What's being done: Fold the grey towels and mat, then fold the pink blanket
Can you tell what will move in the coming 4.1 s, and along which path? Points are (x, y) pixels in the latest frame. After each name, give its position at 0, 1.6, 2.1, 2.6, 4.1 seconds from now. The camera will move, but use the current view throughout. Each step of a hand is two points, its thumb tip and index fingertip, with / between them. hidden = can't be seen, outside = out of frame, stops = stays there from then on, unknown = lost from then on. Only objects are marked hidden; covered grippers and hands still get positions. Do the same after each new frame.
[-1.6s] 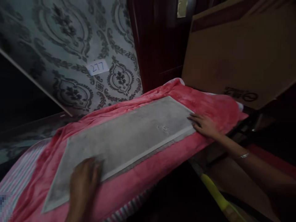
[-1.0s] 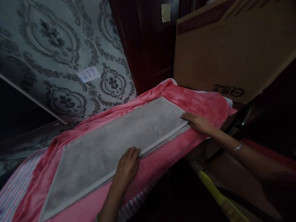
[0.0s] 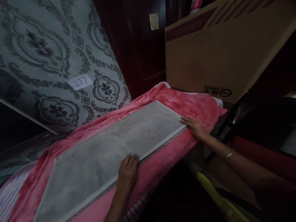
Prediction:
grey towel: (116, 149) (138, 140) (134, 142) (130, 146) (123, 149)
left hand: (132, 164)/(139, 159) (72, 221)/(85, 199) outside/(64, 217) outside (106, 153)/(101, 147)

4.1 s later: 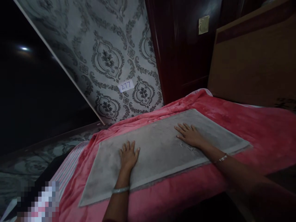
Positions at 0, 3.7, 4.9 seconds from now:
left hand: (138, 147)/(133, 141) (134, 138)/(139, 135) unknown
right hand: (176, 135)/(174, 127) (190, 116)/(191, 112) (198, 127)/(197, 123)

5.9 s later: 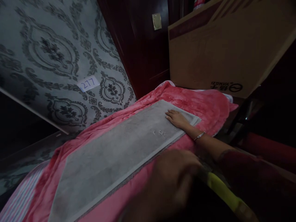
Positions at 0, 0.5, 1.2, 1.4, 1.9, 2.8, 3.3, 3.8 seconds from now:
left hand: (192, 173)/(201, 170) (154, 139)/(151, 131) (151, 134)/(150, 125) (153, 137)/(151, 128) (152, 137)/(154, 129) (130, 136)/(128, 130) (84, 155)/(80, 151) (95, 143)/(91, 140)
right hand: (166, 117)/(165, 114) (166, 117)/(165, 114) (166, 116)/(165, 114) (166, 117)/(165, 114) (149, 117)/(147, 113) (159, 106)/(160, 103) (159, 106)/(160, 103) (149, 108)/(149, 104)

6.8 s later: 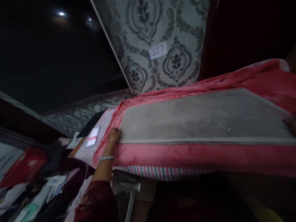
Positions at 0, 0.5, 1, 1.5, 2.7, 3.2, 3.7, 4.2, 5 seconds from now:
grey towel: (191, 119) (189, 118) (184, 117) (187, 116) (187, 116) (187, 116) (187, 117) (196, 116) (190, 117)
left hand: (120, 130)/(119, 131) (120, 131)/(119, 133) (120, 130)/(118, 132) (131, 133)/(128, 130) (145, 139)/(147, 134) (127, 138)/(125, 132) (121, 134)/(117, 137) (134, 111)/(134, 111) (170, 133)/(177, 124)

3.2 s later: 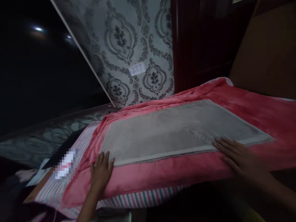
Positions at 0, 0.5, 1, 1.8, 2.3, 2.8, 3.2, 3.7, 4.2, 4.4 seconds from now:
grey towel: (169, 131) (166, 133) (174, 131) (172, 129) (171, 128) (175, 127) (176, 127) stops
left hand: (110, 161)/(108, 153) (102, 157)/(97, 162) (116, 130)/(116, 130) (155, 149)/(161, 138) (157, 141)/(162, 131) (168, 147)/(174, 138) (174, 147)/(176, 138) (179, 146)/(178, 138) (178, 144)/(178, 137) (180, 144)/(180, 137)
right hand: (221, 157)/(213, 144) (217, 151)/(207, 142) (180, 132)/(174, 133) (162, 121)/(161, 120) (153, 117)/(149, 112) (163, 119)/(160, 115) (165, 119)/(162, 115) (167, 118)/(164, 115) stops

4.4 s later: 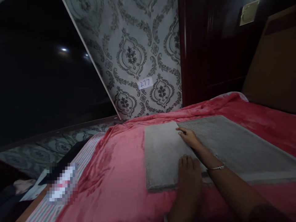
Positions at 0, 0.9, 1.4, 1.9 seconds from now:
left hand: (195, 168)/(195, 159) (202, 170)/(200, 160) (204, 172)/(204, 163) unknown
right hand: (179, 133)/(175, 129) (181, 133)/(177, 128) (181, 132)/(177, 127) (172, 129)/(169, 122)

